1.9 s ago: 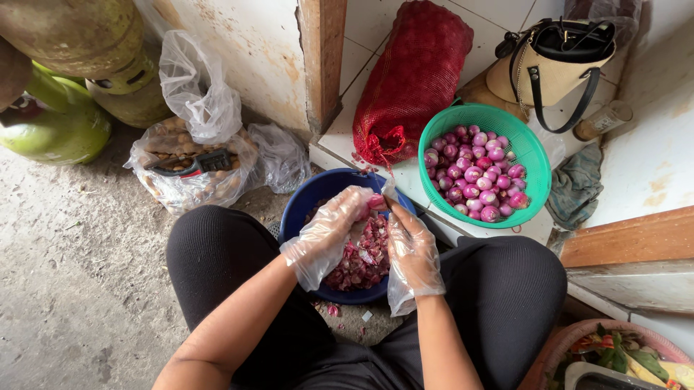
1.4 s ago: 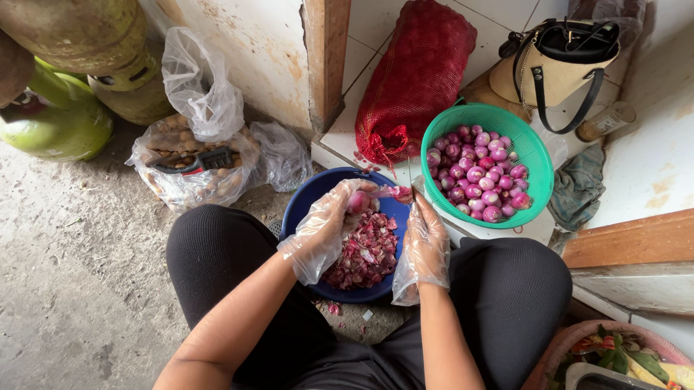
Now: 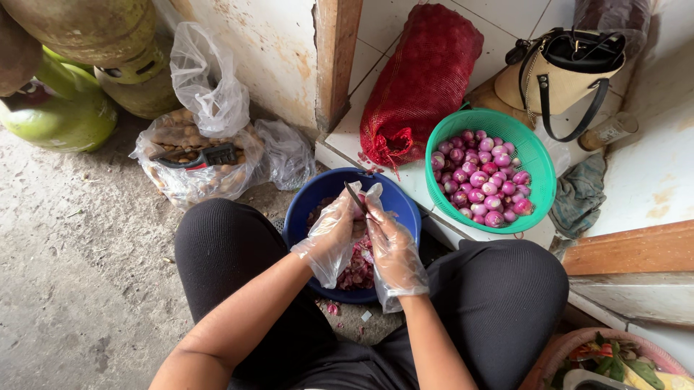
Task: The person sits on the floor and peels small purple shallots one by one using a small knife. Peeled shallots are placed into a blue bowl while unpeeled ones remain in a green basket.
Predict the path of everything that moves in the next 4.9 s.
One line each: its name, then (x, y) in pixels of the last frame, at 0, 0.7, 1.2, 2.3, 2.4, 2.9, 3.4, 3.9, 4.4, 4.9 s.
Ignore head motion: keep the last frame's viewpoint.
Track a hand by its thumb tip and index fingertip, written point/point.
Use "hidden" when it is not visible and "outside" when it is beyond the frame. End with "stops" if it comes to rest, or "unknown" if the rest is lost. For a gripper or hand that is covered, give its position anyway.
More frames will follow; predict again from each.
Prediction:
small knife: (357, 200) (384, 190) (383, 204) (396, 198) (384, 203) (399, 198) (412, 185) (399, 190) (397, 203) (367, 205)
pale purple shallot: (359, 209) (369, 203) (362, 210) (363, 204) (364, 204) (365, 207) (362, 200) (366, 203) (349, 190) (350, 202)
left hand: (353, 193)/(369, 207) (364, 193)/(376, 197) (375, 226)/(377, 202) (373, 226)/(374, 191) (374, 226)/(374, 190) (373, 229)/(377, 192) (363, 213)/(367, 183) (364, 215)/(373, 188) (348, 188)/(358, 177) (341, 192)/(356, 194)
right hand: (368, 224)/(365, 200) (391, 217)/(387, 205) (395, 228)/(392, 200) (397, 225)/(392, 203) (388, 231)/(385, 205) (399, 222)/(394, 206) (413, 215)/(412, 196) (402, 222)/(402, 205) (400, 226)/(405, 198) (376, 232)/(373, 206)

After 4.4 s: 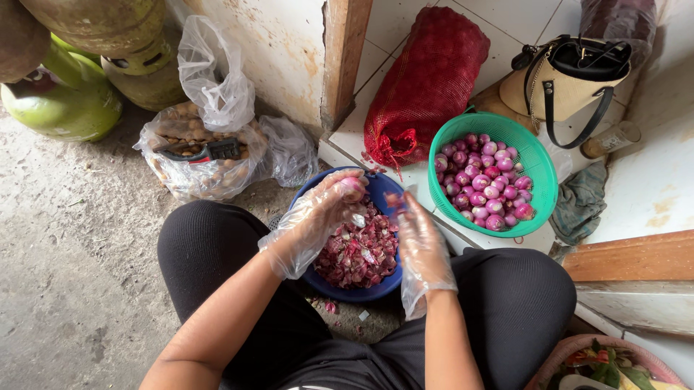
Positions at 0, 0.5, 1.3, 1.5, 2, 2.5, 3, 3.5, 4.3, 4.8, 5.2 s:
small knife: (399, 204) (369, 204) (377, 193) (401, 189) (374, 225) (355, 217) (361, 227) (361, 222) (349, 194) (352, 188) (356, 185)
pale purple shallot: (351, 188) (351, 201) (362, 209) (366, 213) (376, 202) (499, 136) stops
magenta shallot: hidden hidden hidden hidden hidden hidden hidden (374, 148) (351, 201) (358, 191) (360, 190)
left hand: (351, 187)/(361, 176) (343, 190)/(358, 193) (359, 195)/(371, 197) (366, 214)/(373, 196) (390, 208)/(386, 193) (440, 112)/(439, 105) (374, 163)/(378, 163) (385, 136)/(389, 137) (342, 189)/(354, 196) (340, 183)/(354, 179) (345, 187)/(357, 183)
right hand: (401, 227)/(407, 199) (376, 231)/(375, 205) (386, 228)/(384, 205) (402, 219)/(400, 200) (365, 218)/(359, 208) (367, 234)/(362, 221) (369, 239)/(367, 228) (372, 230)/(366, 222) (363, 220)/(365, 193) (363, 215)/(363, 189) (366, 213)/(365, 193)

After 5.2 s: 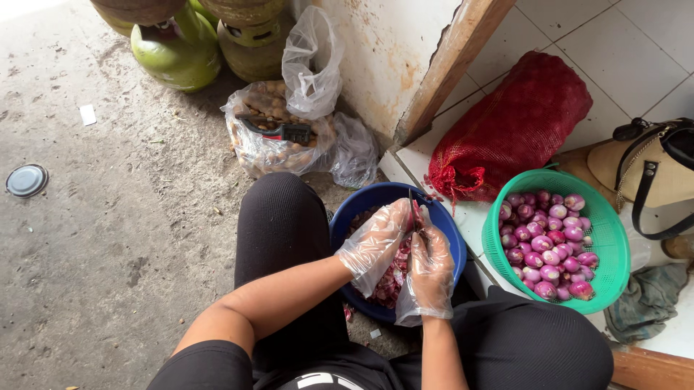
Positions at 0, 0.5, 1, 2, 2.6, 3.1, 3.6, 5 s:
small knife: (412, 208) (418, 210) (408, 209) (458, 222) (418, 232) (410, 226) (434, 225) (427, 222)
magenta shallot: (414, 213) (421, 220) (416, 227) (402, 226) (404, 219) (406, 226) (417, 240) (411, 235)
left hand: (402, 206)/(414, 206) (416, 215)/(415, 226) (405, 224)/(413, 234) (404, 207)/(411, 218) (404, 199)/(414, 215) (398, 214)/(408, 225) (412, 222)/(418, 241) (412, 210)/(418, 234)
right hand: (413, 238)/(418, 218) (415, 240)/(417, 232) (407, 241)/(407, 241) (449, 247)/(450, 245) (418, 252)/(421, 237) (413, 252)/(423, 229) (430, 244)/(433, 232) (426, 253)/(426, 237)

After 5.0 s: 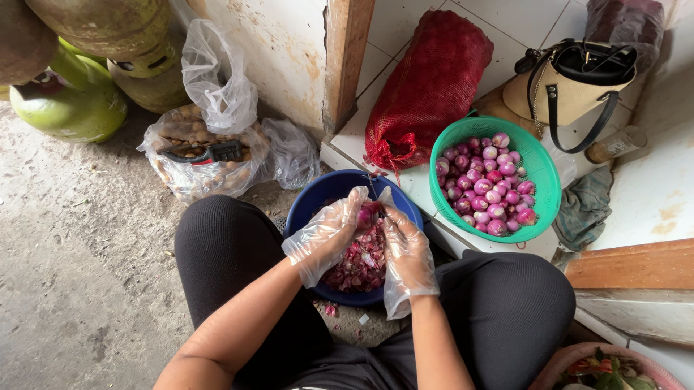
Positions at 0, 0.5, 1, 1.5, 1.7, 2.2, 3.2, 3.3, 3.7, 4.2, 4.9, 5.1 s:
small knife: (375, 197) (407, 198) (380, 208) (376, 202) (380, 199) (384, 197) (400, 194) (400, 193) (380, 207) (391, 198) (379, 196) (383, 197)
magenta shallot: (365, 214) (371, 217) (365, 210) (365, 211) (367, 209) (367, 210) (363, 201) (362, 201) (360, 200) (354, 194) (362, 203) (362, 200)
left hand: (358, 191)/(373, 211) (378, 233)/(387, 206) (371, 231)/(379, 197) (372, 229)/(378, 196) (373, 228)/(380, 191) (371, 228)/(378, 195) (364, 217)/(373, 191) (362, 215)/(370, 190) (359, 212)/(364, 188) (347, 199)/(358, 180) (363, 219)/(368, 190) (363, 216)/(367, 184)
right hand: (383, 226)/(379, 212) (406, 222)/(407, 201) (382, 235)/(379, 210) (380, 232)/(375, 212) (386, 229)/(382, 208) (387, 233)/(387, 211) (401, 225)/(401, 206) (403, 223)/(402, 202) (382, 236)/(383, 206) (394, 227)/(398, 203) (385, 229)/(382, 208) (390, 226)/(388, 205)

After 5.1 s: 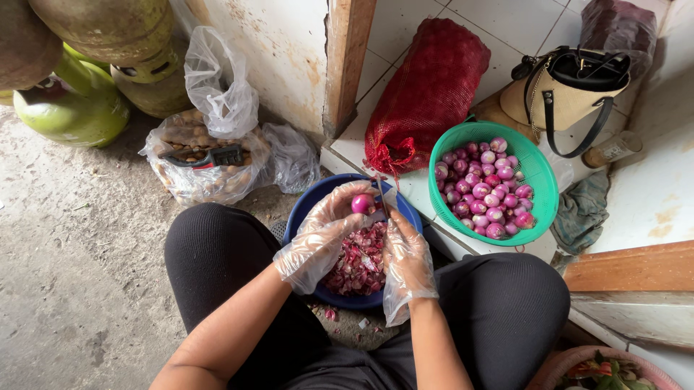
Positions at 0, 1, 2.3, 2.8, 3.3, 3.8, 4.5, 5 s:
small knife: (383, 200) (372, 210) (379, 209) (390, 203) (376, 209) (375, 208) (378, 202) (378, 209)
left hand: (363, 219)/(367, 188) (361, 218)/(364, 198) (366, 227)/(371, 196) (362, 223)/(367, 196) (362, 220)/(360, 201) (362, 220)/(364, 201) stops
right hand: (389, 229)/(388, 209) (375, 232)/(373, 208) (384, 233)/(382, 206) (391, 228)/(388, 204) (380, 233)/(376, 208) (380, 233)/(377, 209) (384, 232)/(378, 213) (385, 236)/(382, 210)

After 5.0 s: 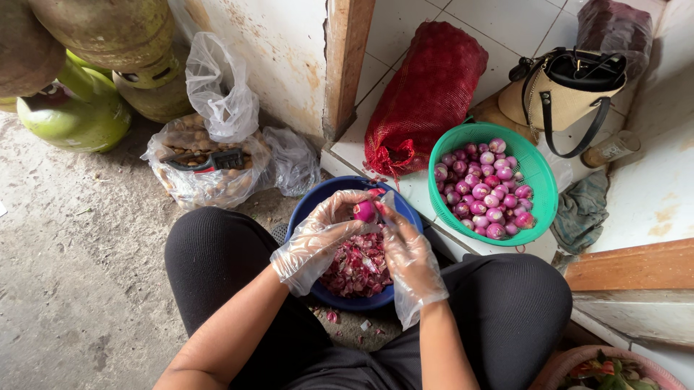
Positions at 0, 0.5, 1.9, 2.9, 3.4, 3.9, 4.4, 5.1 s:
small knife: (378, 210) (377, 210) (382, 203) (373, 230) (363, 230) (355, 231) (356, 237) (356, 245)
left hand: (363, 225)/(367, 200) (365, 228)/(368, 202) (362, 232)/(365, 197) (359, 212)/(363, 198) (484, 179)/(494, 155) (379, 165)/(382, 160) (422, 157)/(430, 133) (395, 164)/(408, 152)
right hand: (386, 238)/(382, 211) (383, 239)/(379, 218) (386, 234)/(386, 215) (377, 209)/(377, 208) (357, 232)/(365, 225) (366, 244)/(371, 234) (368, 253)/(369, 244) (364, 254)/(366, 245)

